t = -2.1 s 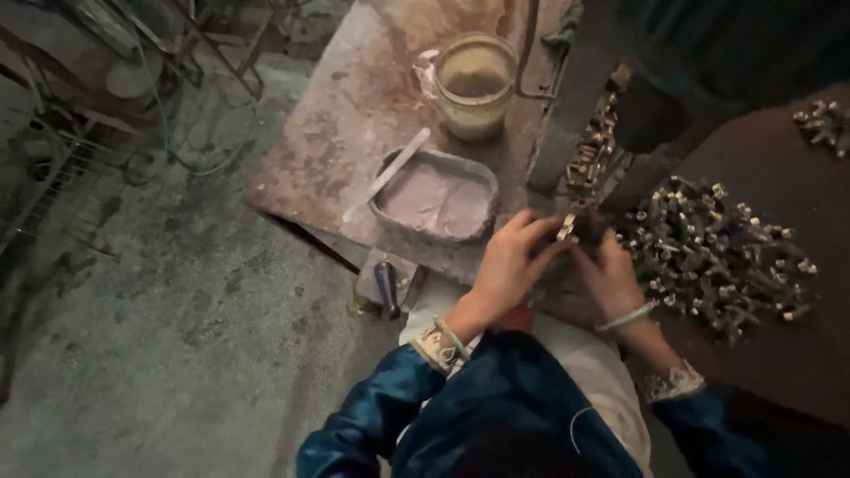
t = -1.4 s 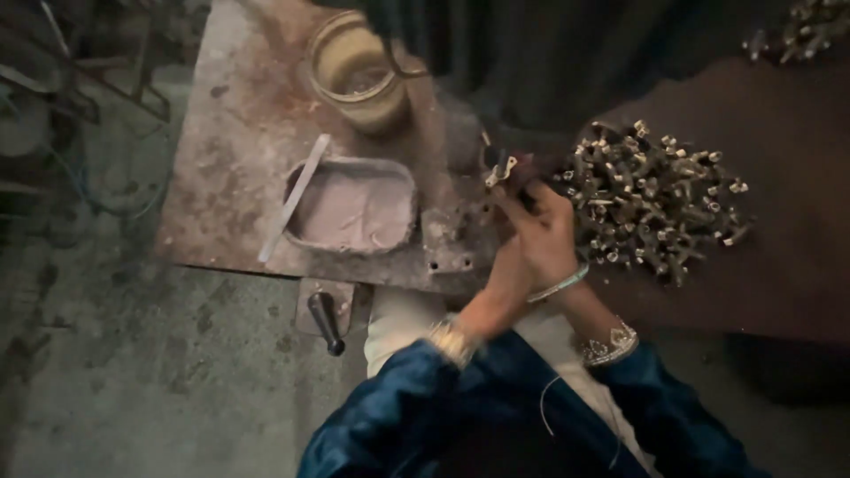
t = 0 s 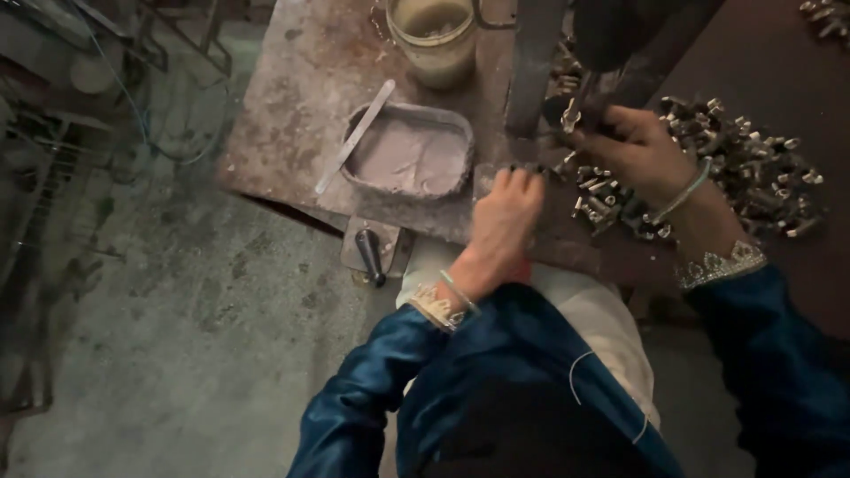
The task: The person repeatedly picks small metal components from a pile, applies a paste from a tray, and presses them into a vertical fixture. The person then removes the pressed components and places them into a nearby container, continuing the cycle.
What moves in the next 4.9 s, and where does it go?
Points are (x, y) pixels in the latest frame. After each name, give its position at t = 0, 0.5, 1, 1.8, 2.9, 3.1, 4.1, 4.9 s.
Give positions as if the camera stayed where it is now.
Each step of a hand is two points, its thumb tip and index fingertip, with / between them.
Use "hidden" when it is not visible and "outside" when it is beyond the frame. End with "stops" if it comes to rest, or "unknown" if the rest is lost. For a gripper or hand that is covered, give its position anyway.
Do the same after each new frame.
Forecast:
dark holder tool with shiny metal tip: (584, 117) (601, 149) (587, 145) (584, 150) (581, 127) (588, 140) (578, 140) (575, 142)
small metal valve body: (563, 165) (508, 200) (508, 200) (508, 200) (508, 200) (508, 200) (508, 200) hidden
small metal pin: hidden hidden (464, 188) (509, 228) hidden hidden hidden hidden
left hand: (525, 209)/(531, 191) (502, 223)/(496, 211) (456, 195)/(451, 190) (502, 243)/(498, 229) (489, 194)/(483, 173) (498, 150)/(481, 99) (521, 150)/(514, 120) (545, 161)/(541, 130)
right hand: (579, 140)/(564, 123) (589, 154)/(587, 154) (577, 158)/(576, 155) (575, 156)/(579, 148) (569, 141)/(571, 149) (574, 151)/(570, 143) (569, 162)/(568, 155) (563, 163)/(561, 148)

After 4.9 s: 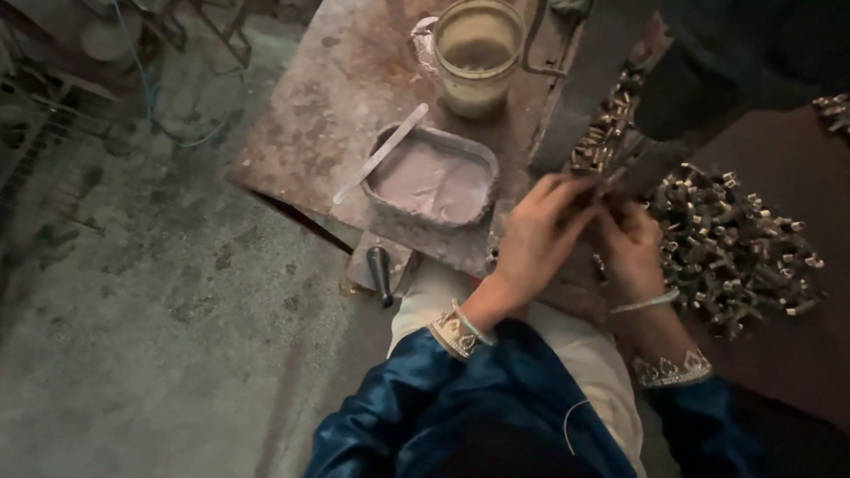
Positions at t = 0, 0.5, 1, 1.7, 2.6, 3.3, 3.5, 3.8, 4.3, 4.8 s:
dark holder tool with shiny metal tip: (612, 193) (612, 176) (599, 176) (621, 170) (623, 171) (629, 190) (630, 186) (636, 193) (635, 196) (621, 195)
small metal valve body: hidden hidden hidden (617, 248) hidden (549, 244) stops
left hand: (594, 211)/(597, 180) (603, 268)/(608, 258) (605, 221)/(600, 205) (599, 285)/(616, 242) (537, 254)/(547, 225) (604, 337)/(611, 302) (573, 381)/(574, 364) (465, 241)/(470, 223) (464, 213)/(464, 209) (486, 246)/(490, 233)
right hand: (597, 211)/(596, 195) (596, 188)/(594, 183) (583, 198)/(593, 190) (615, 191)/(601, 181) (616, 190)/(603, 179) (611, 203)/(613, 196) (611, 208)/(623, 206) (619, 204)/(629, 197) (615, 207)/(615, 201) (615, 200)/(616, 200)

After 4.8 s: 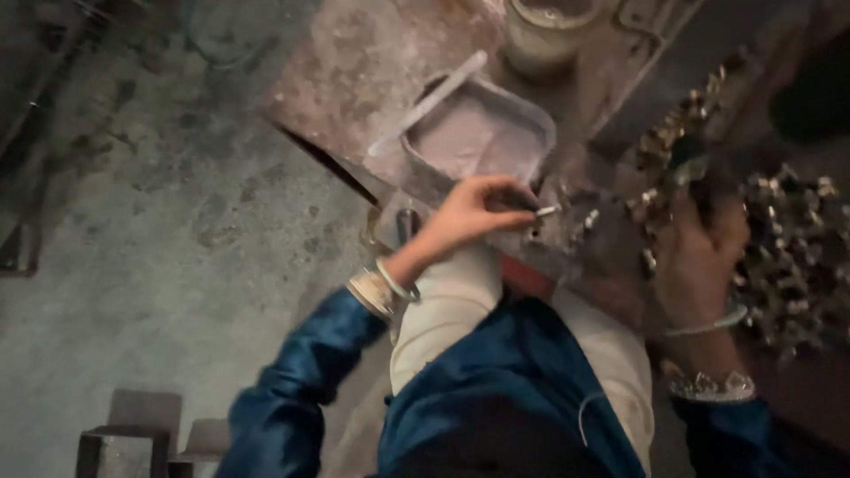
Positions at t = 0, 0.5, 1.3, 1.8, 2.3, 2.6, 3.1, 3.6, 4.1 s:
dark holder tool with shiny metal tip: (699, 181) (713, 176) (714, 175) (704, 180) (695, 203) (661, 213) (623, 227) (687, 174) (696, 163)
small metal pin: (545, 211) (574, 240) hidden hidden hidden hidden hidden hidden hidden
left hand: (527, 218)/(534, 204) (570, 263)/(569, 245) (598, 226)/(615, 199) (583, 224)/(581, 194) (656, 216)/(714, 181) (605, 205)/(618, 165) (575, 159)/(575, 134) (678, 187)/(687, 146) (599, 228)/(605, 217)
right hand: (689, 186)/(690, 186) (692, 190)/(696, 174) (690, 191)/(691, 181) (691, 181)/(688, 169) (668, 214)/(670, 194) (642, 241)/(636, 232) (616, 257)/(617, 226) (663, 191)/(669, 170) (691, 178)/(674, 167)

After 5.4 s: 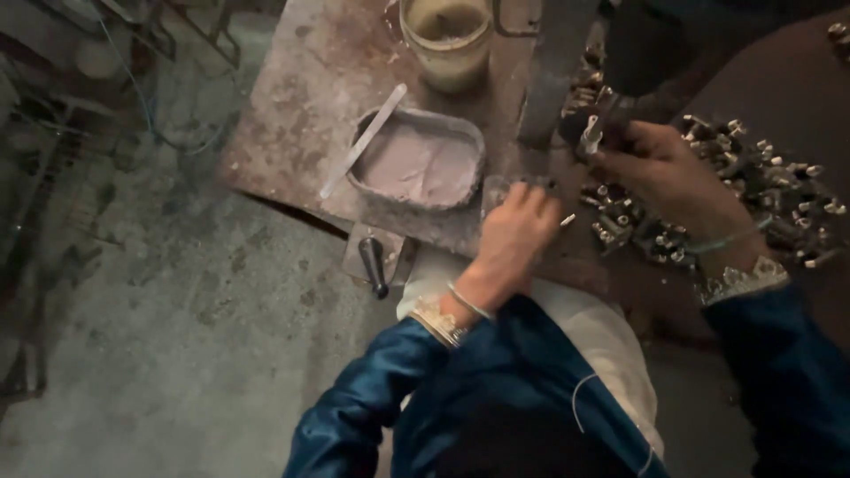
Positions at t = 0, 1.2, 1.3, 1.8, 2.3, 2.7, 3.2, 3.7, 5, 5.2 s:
dark holder tool with shiny metal tip: (603, 135) (621, 171) (616, 158) (608, 152) (611, 160) (605, 164) (600, 160) (585, 203) (590, 140) (588, 143)
small metal valve body: (564, 220) (527, 232) (527, 232) (527, 232) (527, 232) (527, 232) (527, 232) (527, 232) hidden hidden
small metal pin: hidden (443, 200) (460, 201) (511, 247) hidden hidden hidden hidden hidden hidden
left hand: (543, 251)/(548, 216) (452, 211)/(456, 204) (448, 203)/(453, 197) (504, 265)/(503, 248) (518, 214)/(511, 199) (509, 218)/(505, 199) (526, 193)/(507, 145) (524, 213)/(532, 191) (553, 242)/(568, 218) (595, 201)/(603, 193)
right hand: (597, 159)/(581, 145) (608, 183)/(602, 174) (606, 175)/(604, 171) (596, 169)/(596, 162) (602, 179)/(602, 164) (598, 180)/(597, 173) (596, 179)/(588, 169) (580, 218)/(574, 200) (588, 150)/(574, 142) (590, 165)/(571, 157)

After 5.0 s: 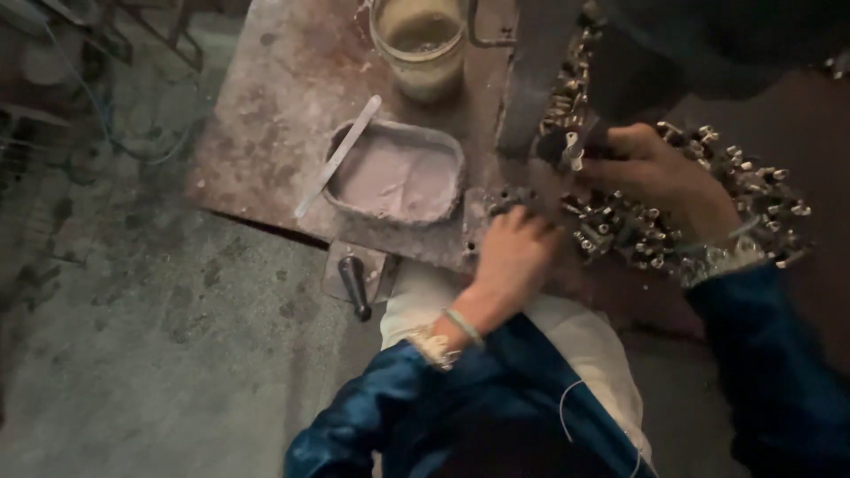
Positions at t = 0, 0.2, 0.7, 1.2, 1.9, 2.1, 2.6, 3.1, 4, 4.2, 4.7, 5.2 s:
dark holder tool with shiny metal tip: (584, 150) (581, 153) (581, 151) (592, 157) (624, 180) (615, 178) (616, 169) (609, 163) (610, 163) (616, 160) (596, 178) (589, 184)
small metal valve body: hidden hidden (598, 262) (566, 256) (519, 247) stops
small metal pin: hidden hidden hidden hidden hidden hidden (445, 217) (510, 253) hidden hidden hidden hidden
left hand: (547, 252)/(562, 228) (586, 208)/(594, 200) (579, 273)/(580, 243) (518, 254)/(527, 224) (462, 234)/(461, 223) (436, 213)/(438, 206) (440, 214)/(446, 205) (501, 268)/(500, 254) (520, 236)/(514, 213) (513, 228)/(526, 208) (519, 236)/(508, 204) (507, 205)/(511, 185)
right hand: (583, 160)/(568, 152) (584, 175)/(564, 166) (581, 169)/(564, 163) (593, 172)/(573, 162) (605, 196)/(605, 184) (602, 190)/(604, 182) (598, 187)/(600, 176) (595, 173)/(593, 164) (600, 188)/(615, 170) (599, 179)/(600, 179) (592, 186)/(591, 189) (582, 228)/(577, 216)

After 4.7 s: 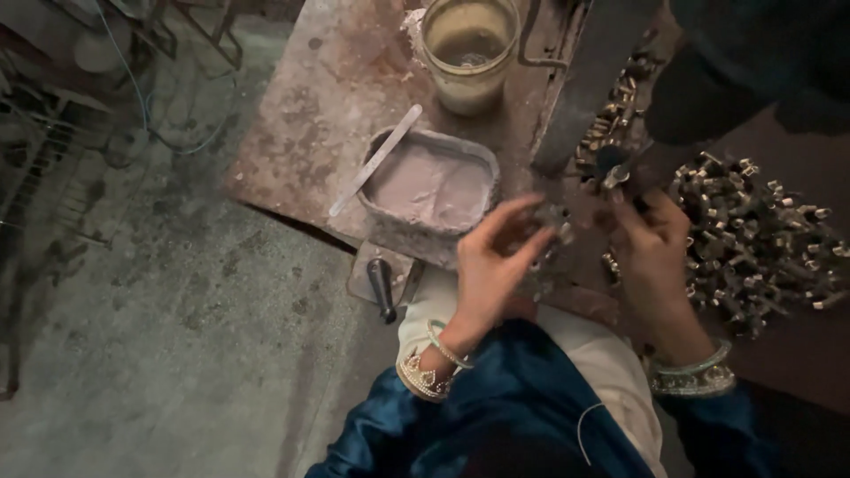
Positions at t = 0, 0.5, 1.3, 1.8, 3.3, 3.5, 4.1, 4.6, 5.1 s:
dark holder tool with shiny metal tip: (628, 182) (620, 188) (610, 180) (621, 157) (624, 155) (628, 163) (652, 183) (655, 182) (650, 164)
small metal pin: hidden hidden hidden hidden hidden hidden hidden (493, 214) (541, 237)
left hand: (547, 233)/(538, 200) (534, 202)/(541, 182) (591, 198)/(585, 166) (584, 251)/(603, 229) (576, 231)/(580, 220) (616, 242)/(612, 241) (460, 205)/(463, 200) (479, 212)/(483, 202) (534, 257)/(532, 242)
right hand: (623, 190)/(621, 192) (608, 231)/(603, 219) (593, 202)/(590, 171) (626, 175)/(607, 158) (623, 177)/(608, 175) (625, 180)/(610, 174) (639, 196)/(634, 185) (644, 200)/(646, 192) (635, 182)/(634, 173)

